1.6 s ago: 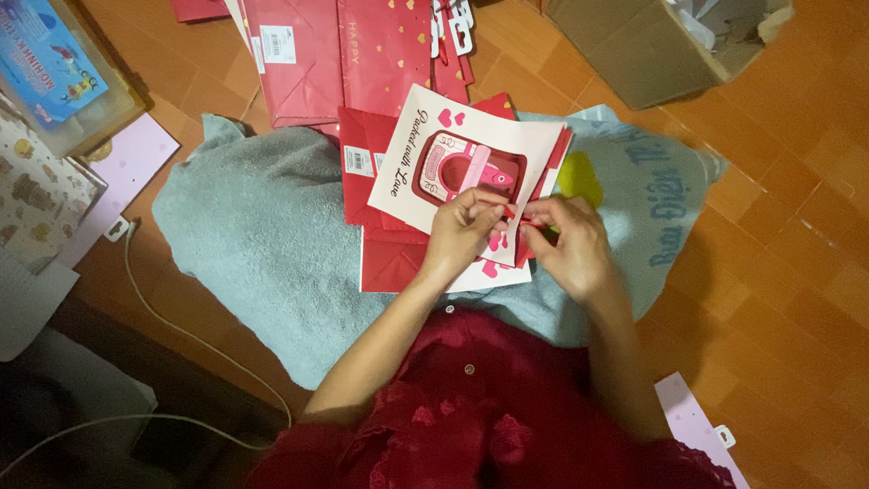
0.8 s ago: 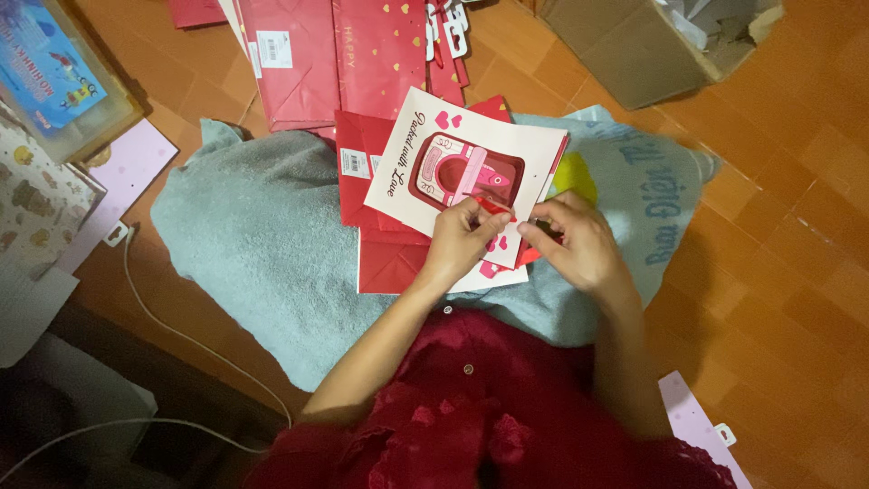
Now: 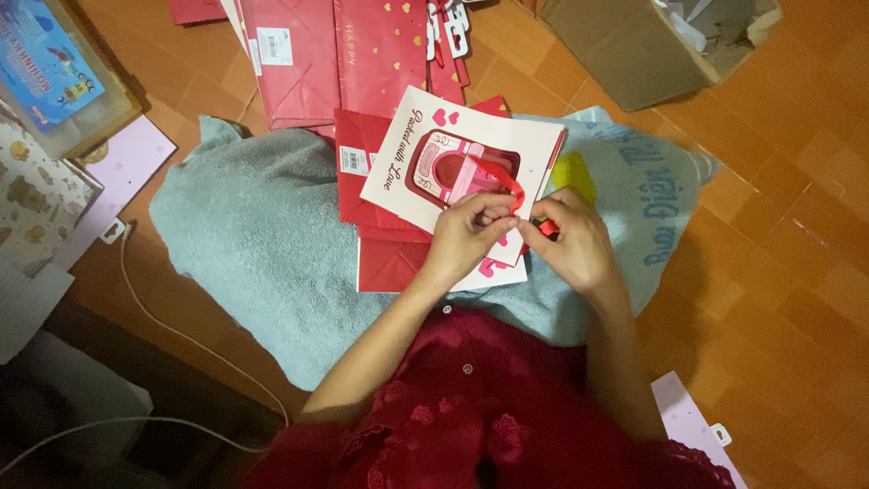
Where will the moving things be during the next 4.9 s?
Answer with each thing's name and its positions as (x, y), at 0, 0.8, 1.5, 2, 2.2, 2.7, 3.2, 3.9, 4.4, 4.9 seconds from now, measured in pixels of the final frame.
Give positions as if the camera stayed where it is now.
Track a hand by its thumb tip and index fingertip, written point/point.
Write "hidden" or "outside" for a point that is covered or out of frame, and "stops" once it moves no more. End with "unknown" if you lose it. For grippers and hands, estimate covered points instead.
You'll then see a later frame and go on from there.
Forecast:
white "Packed with Love" gift bag: (463, 171) (463, 172) (462, 172) (465, 173) (465, 171) (460, 161) (458, 162) (458, 208) (450, 219) (448, 218)
red ribbon: (505, 183) (481, 184) (484, 193) (451, 228) (429, 228) (493, 208) (491, 212) (491, 267) (497, 261) (496, 247)
left hand: (515, 222)/(511, 201) (487, 197)/(479, 205) (483, 202)/(487, 200) (406, 212)/(407, 208) (334, 230)/(349, 225) (503, 184)/(494, 186) (498, 180)/(500, 172) (520, 222)/(518, 220) (520, 233)/(510, 236) (502, 227)/(501, 225)
right hand: (520, 226)/(532, 217) (521, 227)/(532, 218) (523, 229)/(531, 218) (521, 227)/(531, 219) (522, 225)/(529, 216) (518, 226)/(525, 180) (517, 228)/(522, 182) (531, 253)/(526, 215) (542, 245)/(527, 236) (558, 222)/(548, 215)

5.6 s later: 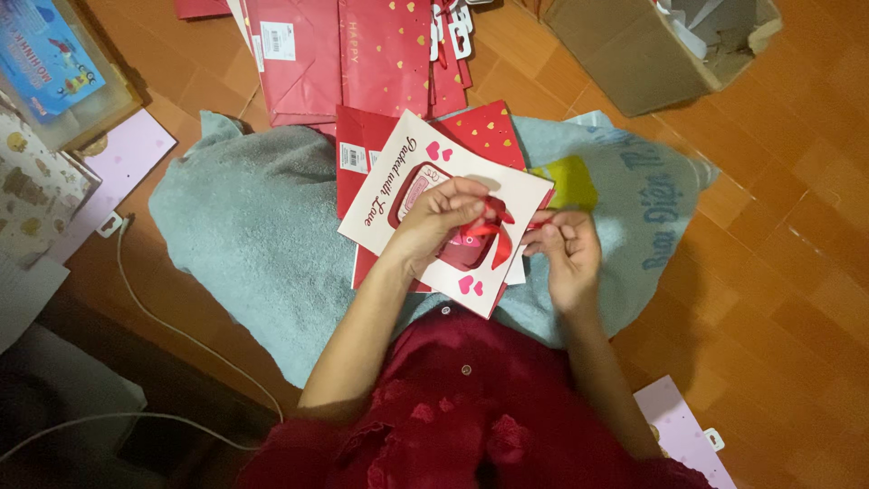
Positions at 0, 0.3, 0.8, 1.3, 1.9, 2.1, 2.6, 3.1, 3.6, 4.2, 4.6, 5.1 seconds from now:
white "Packed with Love" gift bag: (447, 211) (450, 208) (450, 210) (448, 211) (452, 213) (453, 213) (455, 213) (454, 213) (454, 201) (449, 191) (462, 187) (521, 73)
red ribbon: (497, 234) (497, 223) (514, 218) (504, 216) (514, 225) (545, 221) (546, 220) (551, 225) (509, 232) (529, 196) (542, 172) (559, 143)
left hand: (480, 205)/(487, 193) (460, 191)/(471, 172) (469, 193)/(485, 180) (479, 204)/(493, 187) (492, 213)/(502, 200) (493, 213)/(502, 199) (499, 218)/(506, 205) (525, 271)/(518, 202) (503, 260)/(516, 202) (475, 236)/(486, 172) (522, 249)/(528, 196) (501, 218)/(509, 186)
right hand: (549, 227)/(551, 220) (562, 221)/(563, 214) (632, 212)/(633, 217) (536, 253)/(541, 238) (589, 226)/(588, 222) (591, 225)/(586, 222) (611, 214)/(603, 211) (617, 214)/(607, 212) (508, 251)/(505, 244) (575, 230)/(566, 227) (533, 230)/(527, 203) (581, 132)/(583, 109)

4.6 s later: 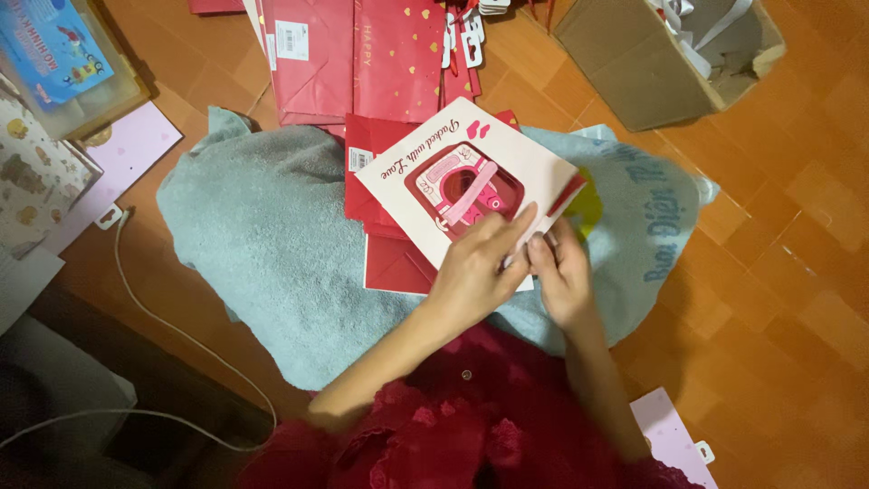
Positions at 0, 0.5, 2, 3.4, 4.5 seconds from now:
white "Packed with Love" gift bag: (468, 193) (530, 84) (490, 13) stops
red ribbon: (547, 183) (564, 154) (505, 47) stops
red gift bag with gold hearts: (485, 142) (485, 142) (437, 177) (443, 196) (448, 194)
white ribbon: hidden hidden hidden outside (522, 217)
left hand: (526, 257)/(534, 204) (505, 226)/(515, 194) (501, 205)/(486, 173) (495, 211)/(492, 192) (497, 213)/(496, 192)
right hand: (535, 239)/(530, 212) (586, 144)/(588, 122) (503, 207)/(513, 165) (667, 23)/(660, 41) (557, 265)/(562, 240)

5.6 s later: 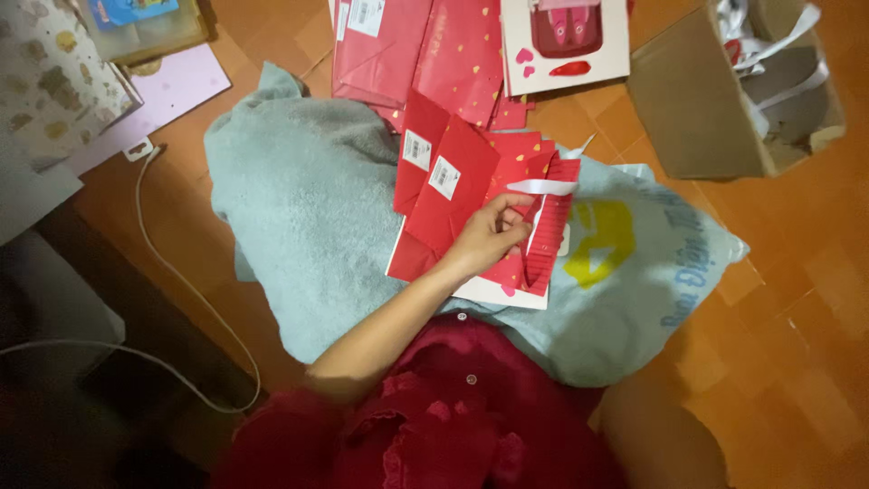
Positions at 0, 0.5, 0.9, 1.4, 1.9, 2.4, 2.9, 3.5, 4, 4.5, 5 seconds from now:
white ribbon: (546, 186) (570, 154) (552, 178) (546, 225) (536, 253) (537, 259) (540, 256) (537, 252) (519, 238) (518, 235) (504, 222)
left hand: (530, 226)/(533, 203) (516, 227)/(523, 210) (523, 239)/(531, 228) (520, 238)/(505, 247) (510, 245)/(499, 249) (515, 243)/(507, 249) (514, 245)/(518, 242) (510, 240)/(514, 227) (501, 220)/(501, 224) (512, 232)/(513, 234) (490, 199)/(491, 206)
right hand: (557, 259)/(580, 222) (495, 198)/(514, 166) (534, 199)/(536, 195) (531, 220)/(534, 212) (525, 249)/(530, 243) (527, 257)/(532, 251) (529, 251)/(533, 244) stops

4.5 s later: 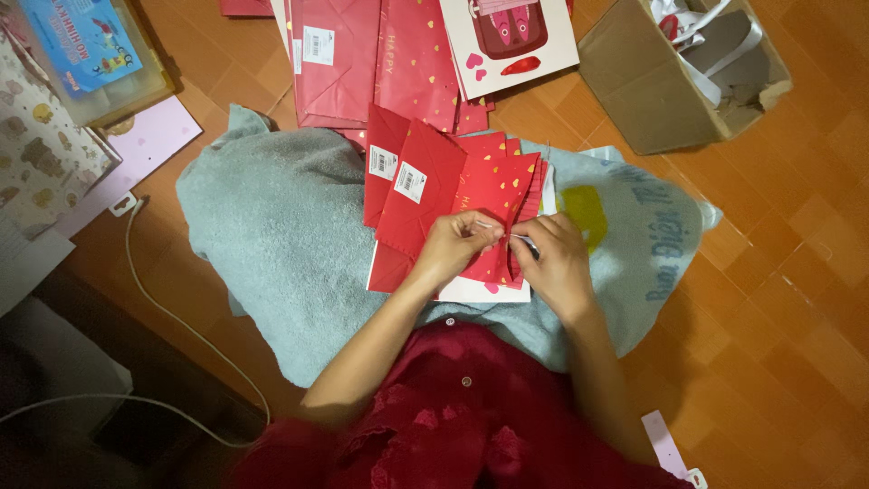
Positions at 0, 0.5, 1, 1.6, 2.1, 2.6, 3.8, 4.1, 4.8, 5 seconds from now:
white ribbon: (505, 234) (489, 222) (489, 217) (485, 205) (482, 218) (477, 218) (468, 212) (471, 213) (469, 199) (464, 198)
left hand: (497, 232)/(498, 233) (469, 203)/(472, 209) (481, 206)/(488, 190) (474, 203)/(488, 211) (504, 236)/(498, 198) (483, 214)/(478, 180) (478, 211)/(468, 179) (492, 226)/(485, 188) (465, 199)/(445, 166) (452, 194)/(438, 167)

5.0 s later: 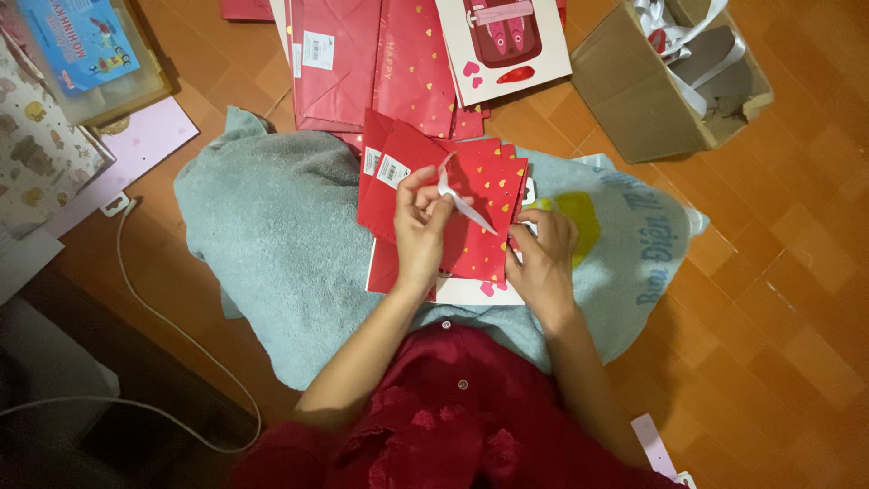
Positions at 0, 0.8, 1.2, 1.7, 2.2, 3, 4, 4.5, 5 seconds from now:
white ribbon: (459, 202) (413, 190) (401, 183) (469, 200) (470, 191) (465, 236) (466, 249) stops
left hand: (447, 198)/(434, 172) (374, 150)/(359, 120) (336, 140)/(316, 101) (459, 168)/(462, 157) (464, 179)/(468, 171) (474, 190)/(482, 181) (486, 192)/(492, 191) (486, 196)/(489, 192) (484, 206)/(475, 185)
right hand: (504, 247)/(507, 229) (501, 246)/(503, 228) (500, 246)/(503, 229) (498, 248)/(506, 231) (519, 212)/(514, 202) (497, 212)/(507, 201) (501, 220)/(508, 186) (497, 227)/(500, 198) (503, 210)/(499, 199)

